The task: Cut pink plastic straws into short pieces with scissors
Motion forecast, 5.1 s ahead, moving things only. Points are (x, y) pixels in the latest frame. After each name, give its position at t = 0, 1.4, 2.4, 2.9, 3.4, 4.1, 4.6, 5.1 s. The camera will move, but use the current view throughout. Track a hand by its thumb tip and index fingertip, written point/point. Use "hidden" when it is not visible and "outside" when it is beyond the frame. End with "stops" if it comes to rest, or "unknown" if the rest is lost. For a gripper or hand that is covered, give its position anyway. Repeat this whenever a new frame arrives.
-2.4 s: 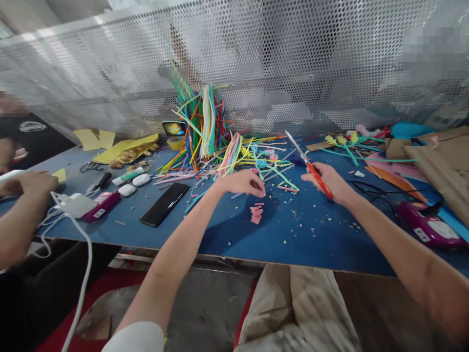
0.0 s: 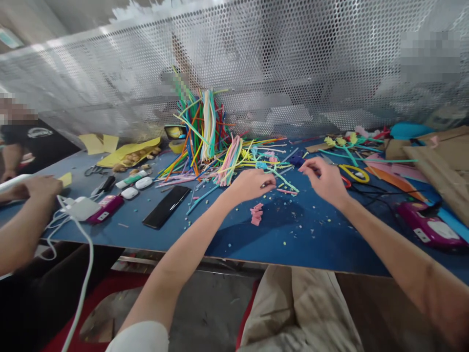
scissors with red and yellow handles: (341, 171) (341, 171) (341, 171) (341, 171) (341, 171) (341, 171) (339, 172) (331, 154)
short pink straw: (302, 168) (304, 173) (289, 180) (286, 181) (285, 183) (281, 180) (277, 174) (274, 167)
left hand: (275, 188)/(272, 187) (262, 203)/(262, 203) (287, 184)/(288, 182) (287, 184)/(287, 181) (286, 187)/(286, 187) (284, 183)/(284, 185) (279, 177)/(279, 178) (274, 170)/(276, 171)
right hand: (306, 168)/(303, 169) (306, 170)/(305, 170) (294, 178)/(291, 178) (289, 181)/(288, 180) (289, 182)/(287, 183) (310, 166)/(306, 165) (332, 175)/(345, 173) (321, 163)/(331, 166)

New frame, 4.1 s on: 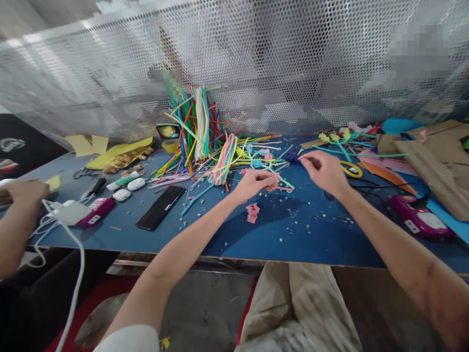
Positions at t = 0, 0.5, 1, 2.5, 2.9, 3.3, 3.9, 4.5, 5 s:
scissors with red and yellow handles: (343, 167) (332, 168) (324, 150) (316, 158) (331, 166) (329, 167) (334, 168) stops
short pink straw: (276, 177) (272, 171) (268, 164) (267, 173) hidden hidden hidden hidden hidden
left hand: (278, 181)/(279, 182) (274, 174)/(274, 175) (268, 168)/(270, 169) (268, 176)/(270, 176) (255, 199)/(252, 200) (249, 174)/(249, 175) (224, 162)/(225, 160) (224, 160)/(219, 161) unknown
right hand: (304, 163)/(300, 162) (327, 171)/(339, 169) (315, 160)/(324, 163) (305, 164)/(314, 166) (326, 167)/(340, 168) (327, 168)/(337, 166) (285, 194)/(283, 191) (285, 191)/(287, 192) (284, 190)/(286, 191)

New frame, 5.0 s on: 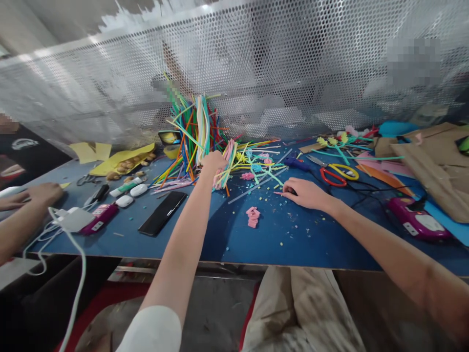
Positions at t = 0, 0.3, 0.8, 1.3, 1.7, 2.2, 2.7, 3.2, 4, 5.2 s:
long pink straw: hidden hidden (231, 85) (297, 143) (276, 148) (291, 139) (295, 137) (296, 137) (329, 144) (270, 120)
right hand: (284, 194)/(286, 195) (285, 195)/(287, 195) (284, 191)/(284, 191) (285, 180)/(285, 183) (285, 184)/(286, 187) (287, 183)/(288, 187) (288, 184)/(288, 187) (288, 184)/(288, 188) (286, 180)/(284, 183) (329, 172)/(338, 163)

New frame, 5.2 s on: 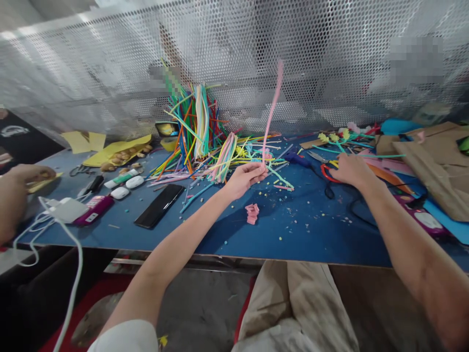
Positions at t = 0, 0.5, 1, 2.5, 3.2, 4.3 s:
scissors with red and yellow handles: (329, 167) (336, 153) (296, 178) (317, 156) (331, 166) (332, 167)
long pink straw: (272, 112) (260, 118) (250, 108) (286, 166) (290, 165) (323, 142)
left hand: (264, 170)/(265, 168) (263, 169)/(264, 168) (261, 166)/(262, 165) (255, 200)/(256, 200) (279, 181)/(272, 180) (251, 206)/(250, 205)
right hand: (329, 168)/(338, 159) (335, 159)/(345, 158) (289, 186)/(300, 183) (308, 163)/(316, 164) (326, 167)/(340, 167) (284, 175)/(282, 179)

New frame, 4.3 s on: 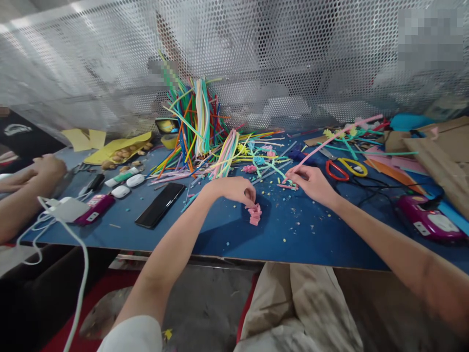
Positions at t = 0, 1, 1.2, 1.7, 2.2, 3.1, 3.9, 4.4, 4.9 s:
scissors with red and yellow handles: (342, 166) (342, 166) (342, 166) (342, 166) (342, 159) (342, 144) (303, 168) (303, 166) (292, 185)
long pink straw: (331, 139) (323, 144) (317, 150) (323, 150) (292, 143) (281, 113) (317, 134) (279, 127) (300, 138)
small pink piece: hidden (257, 194) (259, 195) (279, 187) (274, 179) (270, 174) (281, 186) (268, 158) (269, 168)
left hand: (254, 206)/(253, 205) (258, 196)/(258, 198) (266, 196)/(264, 198) (283, 182)/(283, 186) (277, 176)/(279, 179) (271, 169)/(274, 173) (281, 184)/(284, 189) (267, 164)/(270, 166) (269, 169)/(272, 171)
right hand: (289, 175)/(287, 178) (288, 176)/(286, 179) (287, 178)/(285, 179) (286, 180)/(286, 177) (315, 163)/(315, 158) (325, 152)/(332, 155) (284, 178)/(297, 176) (292, 176)/(301, 175) (281, 193)/(291, 191)

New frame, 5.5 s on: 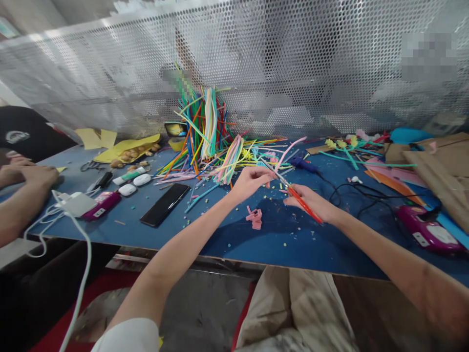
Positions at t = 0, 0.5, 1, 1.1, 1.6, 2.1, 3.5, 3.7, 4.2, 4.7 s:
scissors with red and yellow handles: (293, 193) (315, 166) (333, 156) (332, 162) (344, 177) (344, 177) (344, 177) (344, 177) (344, 177) (337, 173)
long pink straw: (287, 151) (280, 171) (280, 167) (281, 167) (303, 149) (339, 171) (333, 160) (333, 167) (326, 163) (283, 128)
small pink piece: (274, 175) (257, 208) hidden hidden hidden hidden hidden hidden hidden hidden
left hand: (273, 177)/(276, 179) (257, 209)/(256, 208) (282, 186)/(273, 187) (281, 187)/(274, 187) (275, 169)/(276, 175) (269, 204)/(267, 201) (284, 190)/(284, 190) (284, 193)/(285, 191) (284, 194)/(284, 193) (270, 171)/(270, 169)
right hand: (285, 202)/(293, 200) (303, 175)/(314, 176) (322, 167)/(332, 170) (328, 169)/(338, 171) (321, 166)/(322, 165) (291, 187)/(287, 192) (290, 185)/(288, 187) (290, 185)/(287, 187) (290, 185)/(286, 184) (338, 178)/(349, 172)

